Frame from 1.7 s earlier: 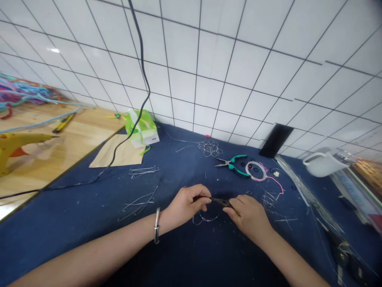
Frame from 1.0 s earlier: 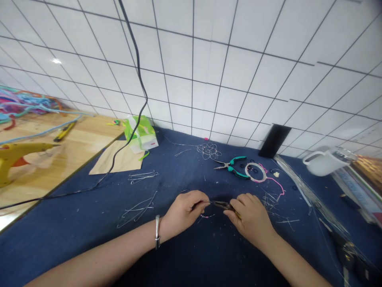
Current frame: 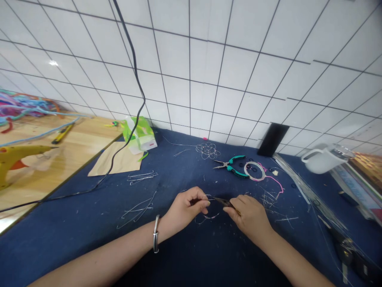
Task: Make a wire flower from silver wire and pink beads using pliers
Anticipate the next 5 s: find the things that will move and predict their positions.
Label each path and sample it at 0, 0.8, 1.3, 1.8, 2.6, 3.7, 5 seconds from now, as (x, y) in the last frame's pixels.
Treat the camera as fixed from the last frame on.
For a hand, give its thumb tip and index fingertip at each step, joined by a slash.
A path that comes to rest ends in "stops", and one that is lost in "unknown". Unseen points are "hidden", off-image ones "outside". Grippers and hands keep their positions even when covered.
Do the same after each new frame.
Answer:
silver wire ring with pink beads: (208, 209) (207, 208) (208, 207) (208, 216) (201, 228) (203, 216) (204, 216)
yellow-handled pliers: (227, 203) (227, 203) (228, 206) (230, 205) (225, 210) (230, 199) (225, 214)
left hand: (208, 202)/(206, 204) (206, 198)/(207, 201) (203, 206)/(212, 204) (208, 205)/(211, 206) (209, 202)/(208, 209) (204, 197)/(206, 202) (203, 206)/(208, 213)
right hand: (227, 208)/(232, 208) (227, 208)/(231, 208) (227, 211)/(232, 206) (228, 210)/(231, 207) (228, 215)/(230, 202) (231, 203)/(233, 194) (223, 220)/(229, 223)

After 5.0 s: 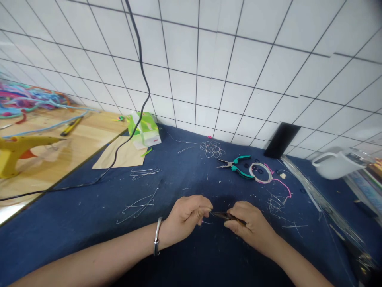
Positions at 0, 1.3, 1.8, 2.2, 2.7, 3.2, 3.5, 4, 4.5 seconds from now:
silver wire ring with pink beads: (207, 218) (214, 223) (216, 232) (214, 236) outside outside outside (165, 285) (183, 252)
short silver wire piece: hidden hidden hidden hidden hidden hidden (140, 171) (139, 166) (194, 188)
left hand: (206, 207)/(211, 215) (213, 203)/(214, 209) (214, 208)/(216, 217) (217, 214)/(216, 222) (197, 248)/(200, 255) (177, 267)/(184, 266) (181, 261)/(187, 261) (179, 259)/(188, 258) (187, 220)/(191, 227)
right hand: (226, 223)/(233, 227) (225, 216)/(227, 228) (230, 224)/(233, 235) (225, 231)/(234, 243) (202, 211)/(202, 213) (142, 169)/(145, 166) (142, 168)/(144, 162) (143, 166)/(146, 163) (203, 190)/(202, 195)

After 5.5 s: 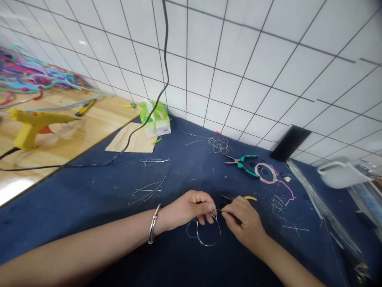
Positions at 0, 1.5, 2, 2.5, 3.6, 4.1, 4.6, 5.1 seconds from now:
silver wire ring with pink beads: (208, 230) (204, 233) (200, 237) (201, 237) (200, 238) (199, 211) (195, 204) (196, 205)
short silver wire piece: (220, 210) (217, 223) (218, 223) (218, 221) (219, 224) (211, 182) (207, 176) (206, 177)
left hand: (216, 206)/(217, 214) (216, 209)/(215, 215) (216, 214)/(215, 218) (215, 216)/(215, 219) (217, 227)/(219, 227) (208, 193)/(209, 196) (204, 185)/(205, 188) (204, 186)/(205, 189)
right hand: (227, 214)/(223, 213) (231, 231)/(222, 232) (232, 225)/(223, 225) (226, 221)/(221, 221) (225, 223)/(226, 229) (234, 214)/(236, 191) (239, 202)/(236, 196) (241, 203)/(237, 198)

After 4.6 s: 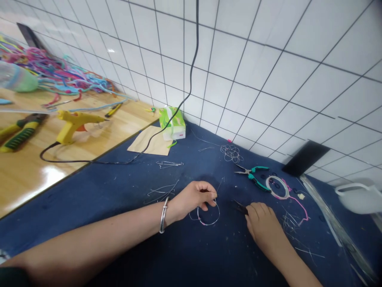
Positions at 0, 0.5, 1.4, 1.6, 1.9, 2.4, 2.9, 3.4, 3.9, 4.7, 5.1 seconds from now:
yellow-handled pliers: (246, 210) (250, 211) (240, 225) (240, 217) (240, 214) (234, 206) stops
short silver wire piece: (220, 186) (219, 187) (220, 196) (220, 192) (220, 192) (217, 186) stops
right hand: (249, 216)/(246, 209) (252, 217)/(248, 212) (239, 228)/(239, 212) (236, 224)/(243, 209) (236, 218)/(242, 206) (232, 208)/(238, 203) (231, 208)/(237, 206) stops

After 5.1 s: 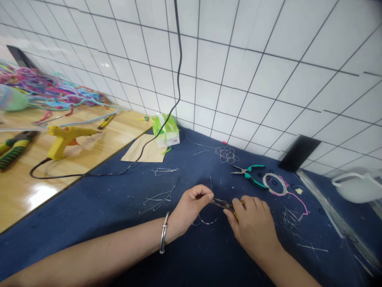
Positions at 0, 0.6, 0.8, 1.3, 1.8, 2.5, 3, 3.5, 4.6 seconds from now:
left hand: (213, 194)/(214, 198) (213, 197)/(213, 201) (213, 195)/(212, 200) (213, 196)/(213, 200) (213, 195)/(212, 201) (212, 198)/(211, 203) (213, 201)/(212, 206) (214, 199)/(213, 203) (216, 204)/(217, 202)
right hand: (230, 210)/(235, 206) (231, 210)/(235, 210) (231, 210)/(235, 209) (229, 211)/(232, 210) (230, 210)/(232, 209) (230, 213)/(230, 208) (229, 215)/(231, 220) (229, 213)/(231, 208) (232, 211)/(233, 220)

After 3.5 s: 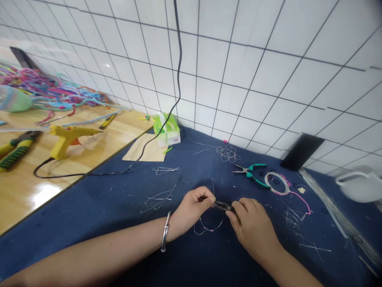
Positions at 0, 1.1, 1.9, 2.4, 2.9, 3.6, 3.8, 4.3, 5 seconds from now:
yellow-handled pliers: (230, 208) (230, 209) (237, 206) (252, 205) stops
short silver wire piece: (214, 191) (217, 191) (217, 198) (217, 201) (224, 194) (218, 203) (218, 202) (221, 196) (224, 194)
left hand: (215, 198)/(214, 202) (217, 204)/(219, 201) (216, 204)/(218, 203) (217, 206)/(217, 208) (217, 201)/(216, 205) stops
right hand: (231, 212)/(232, 208) (234, 210)/(235, 219) (234, 211)/(234, 202) (220, 200)/(219, 204) (221, 199)/(218, 200) (220, 203)/(218, 204) (221, 202)/(218, 204) (220, 196)/(218, 200) (222, 197)/(220, 198)

